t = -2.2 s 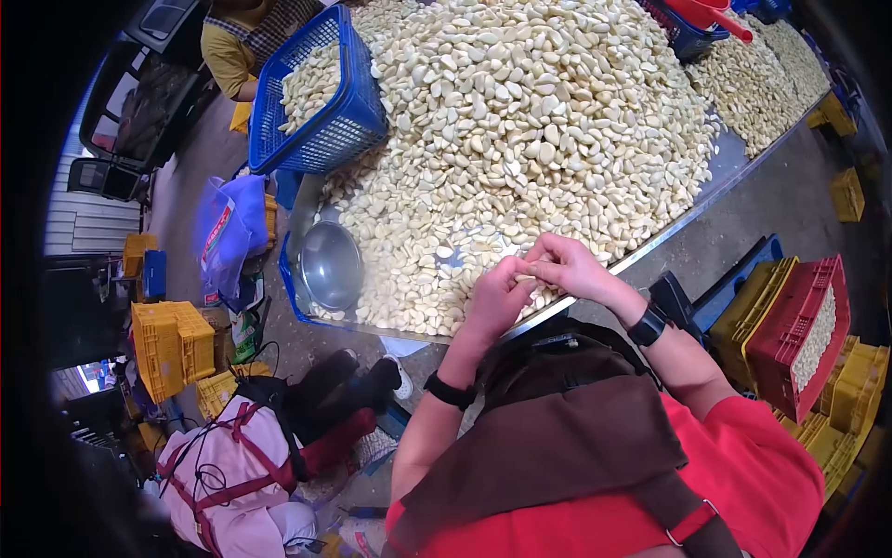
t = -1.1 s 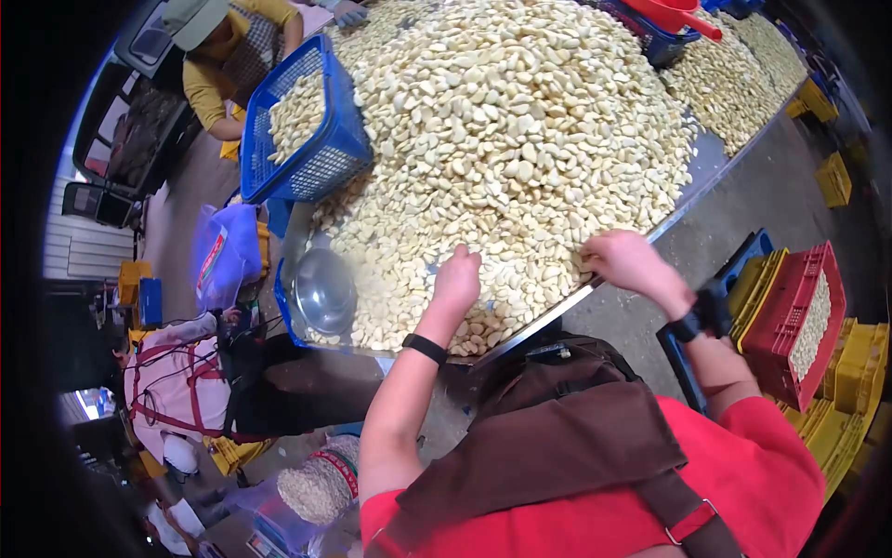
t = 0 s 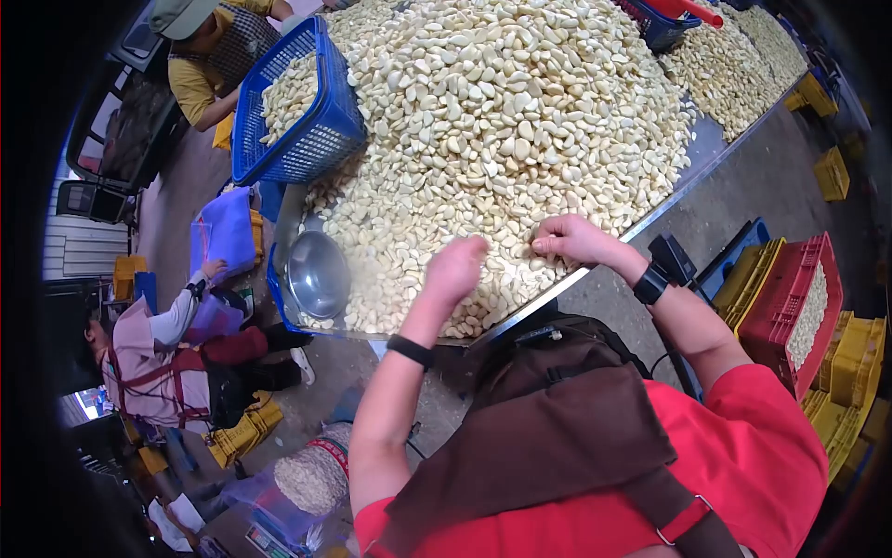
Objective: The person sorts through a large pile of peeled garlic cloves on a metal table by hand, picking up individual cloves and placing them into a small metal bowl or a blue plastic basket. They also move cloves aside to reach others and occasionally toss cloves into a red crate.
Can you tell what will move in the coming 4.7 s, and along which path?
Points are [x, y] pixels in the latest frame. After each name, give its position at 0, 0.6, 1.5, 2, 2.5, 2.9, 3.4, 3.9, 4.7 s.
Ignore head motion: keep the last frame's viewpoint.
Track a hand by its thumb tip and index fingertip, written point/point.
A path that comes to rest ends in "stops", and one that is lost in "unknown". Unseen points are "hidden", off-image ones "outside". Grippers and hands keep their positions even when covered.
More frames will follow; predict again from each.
peeled garlic clove: hidden hidden hidden [612, 222] [679, 107] hidden hidden hidden hidden
left hand: [474, 258]/[475, 254] [489, 265]/[485, 257] [487, 248]/[481, 243] [510, 235]/[504, 231] [495, 231]/[483, 222] [503, 233]/[491, 227] [496, 225]/[489, 223] [498, 198]/[507, 209] [482, 384]/[477, 381]
right hand: [536, 248]/[547, 249] [522, 290]/[537, 287] [572, 271]/[579, 269] [616, 203]/[605, 207] [686, 100]/[680, 101] [680, 10]/[681, 15] [659, 48]/[657, 43] [510, 185]/[510, 190] [528, 241]/[526, 243]

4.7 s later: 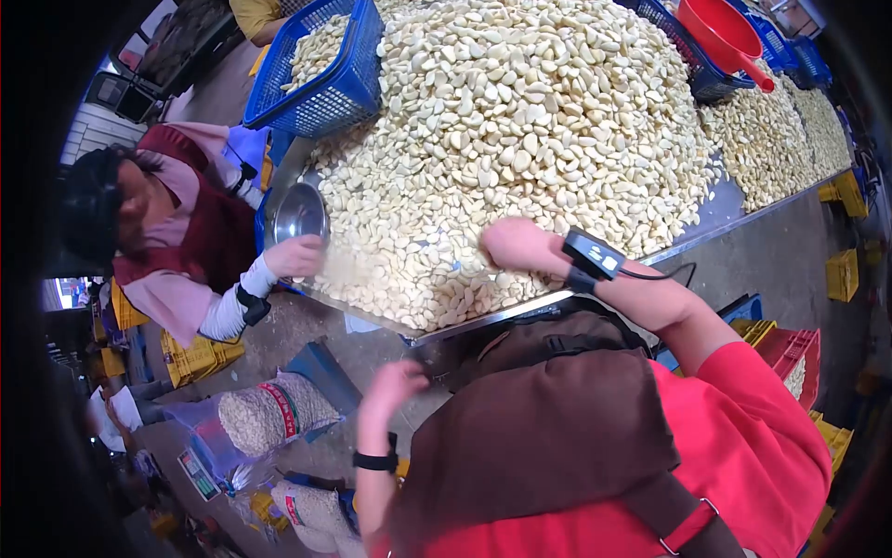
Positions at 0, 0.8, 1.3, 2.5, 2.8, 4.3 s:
left hand: [422, 381]/[419, 376] [395, 269]/[397, 263] [409, 256]/[408, 231] [395, 212]/[392, 193] [396, 255]/[389, 244] [443, 219]/[452, 230]
right hand: [505, 254]/[503, 255] [499, 266]/[496, 265] [484, 271]/[485, 268] [486, 239]/[485, 236] [481, 234]/[480, 230] [473, 217]/[479, 218]

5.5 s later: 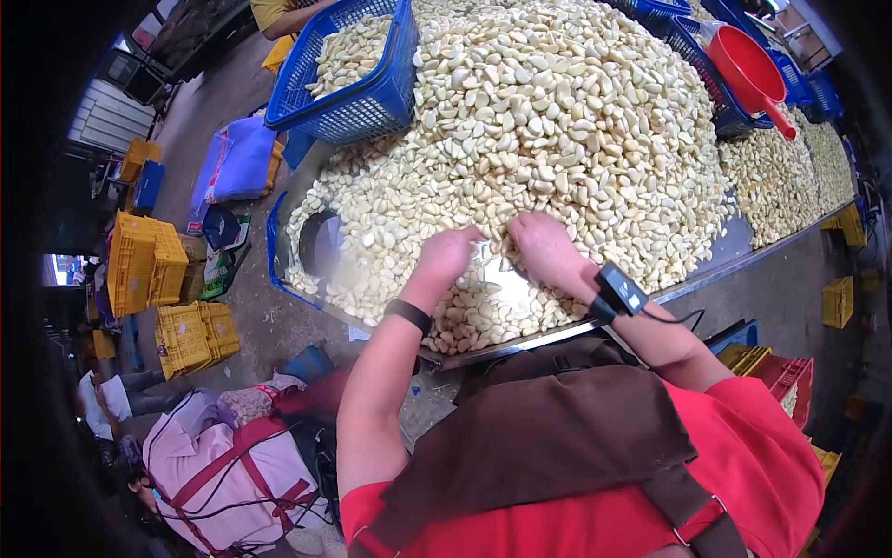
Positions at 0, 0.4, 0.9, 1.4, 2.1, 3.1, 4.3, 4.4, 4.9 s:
handful of peeled garlic cloves: hidden hidden hidden [459, 264] hidden hidden [426, 280] [427, 275] [398, 248]
left hand: [471, 244]/[479, 241] [462, 248]/[464, 246] [469, 252]/[458, 243] [463, 246]/[468, 257] [396, 245]/[392, 246] [410, 235]/[409, 238] [411, 247]/[428, 243] [416, 245]/[431, 239] [381, 218]/[399, 208]
right hand: [521, 242]/[519, 236] [501, 255]/[499, 256] [497, 263]/[498, 261] [495, 242]/[500, 246] [475, 301]/[470, 291] [498, 237]/[493, 233] [480, 293]/[473, 278] [471, 287]/[462, 273] [489, 171]/[492, 174]

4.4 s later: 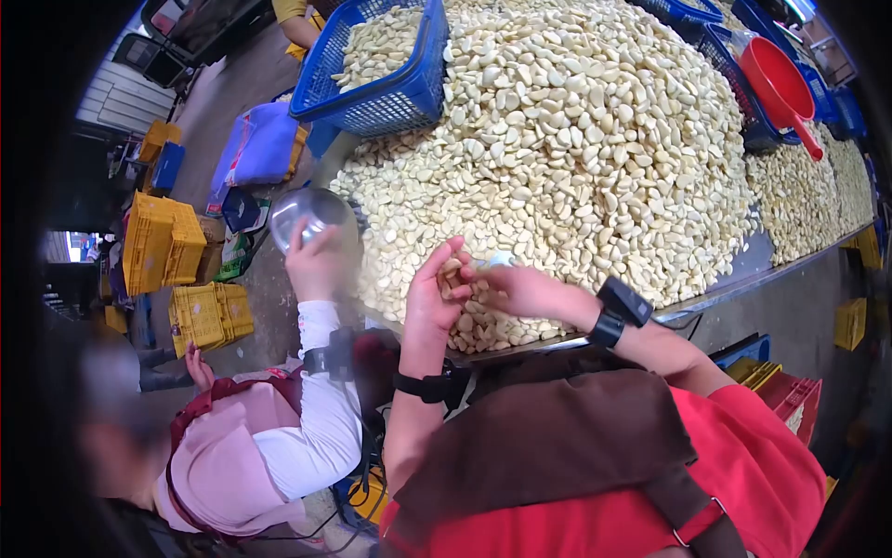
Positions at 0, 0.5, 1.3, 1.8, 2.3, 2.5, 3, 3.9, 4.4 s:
handful of peeled garlic cloves: [450, 276] [423, 249] hidden hidden hidden hidden hidden hidden hidden
left hand: [441, 246]/[456, 240] [406, 219]/[425, 209] [345, 63]/[342, 50] [522, 287]/[519, 277] [510, 315]/[511, 300] [467, 289]/[463, 278] [522, 297]/[518, 286] [427, 253]/[425, 246] [423, 315]/[426, 303]
right hand: [494, 290]/[485, 276] [517, 176]/[521, 178] [577, 253]/[575, 249] [555, 303]/[557, 289] [543, 307]/[544, 303] [544, 285]/[547, 283] [527, 279]/[521, 271] [525, 330]/[525, 322] [458, 316]/[451, 317]

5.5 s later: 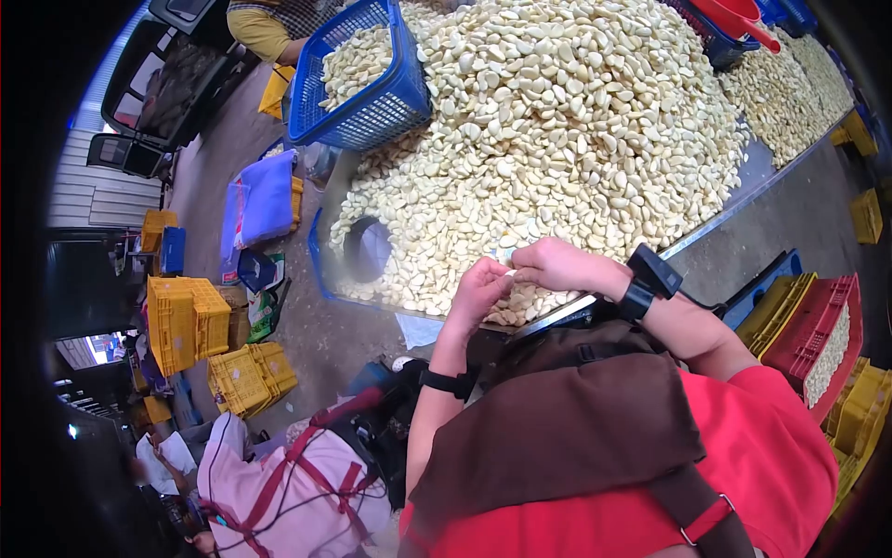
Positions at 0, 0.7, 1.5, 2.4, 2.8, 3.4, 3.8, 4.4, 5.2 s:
left hand: [508, 274]/[505, 270] [531, 245]/[520, 248] [469, 208]/[462, 200] [455, 200]/[449, 194] [447, 205]/[454, 205] [401, 240]/[394, 236] [397, 161]/[381, 153] [386, 230]/[376, 207] [466, 294]/[479, 269]
right hand: [519, 275]/[529, 270] [543, 224]/[551, 237] [670, 242]/[669, 250] [580, 237]/[581, 233] [543, 258]/[535, 235] [497, 217]/[495, 213] [499, 221]/[501, 215] [454, 278]/[453, 261] [571, 257]/[578, 250]

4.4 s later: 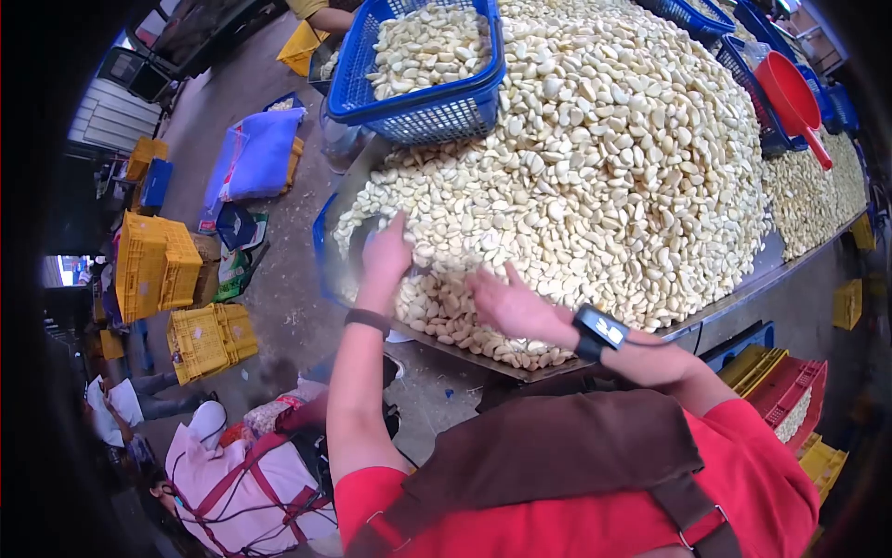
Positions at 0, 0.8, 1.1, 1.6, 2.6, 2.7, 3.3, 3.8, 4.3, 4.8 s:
handful of peeled garlic cloves: hidden hidden hidden hidden [449, 329] [430, 326] hidden hidden hidden hidden
left hand: [408, 241]/[401, 211] [490, 334]/[507, 310] [480, 295]/[486, 267] [493, 321]/[492, 307] [449, 316]/[461, 315] [432, 308]/[446, 308] [509, 318]/[512, 312] [465, 334]/[457, 330] [475, 322]/[469, 317] [482, 326]/[486, 316]
right hand: [480, 314]/[481, 296] [604, 322]/[611, 315] [606, 325]/[602, 313] [579, 298]/[569, 300] [516, 280]/[511, 276] [512, 279]/[509, 276] [603, 259]/[592, 261] [576, 285]/[581, 253] [633, 304]/[637, 301] [612, 304]/[611, 301]

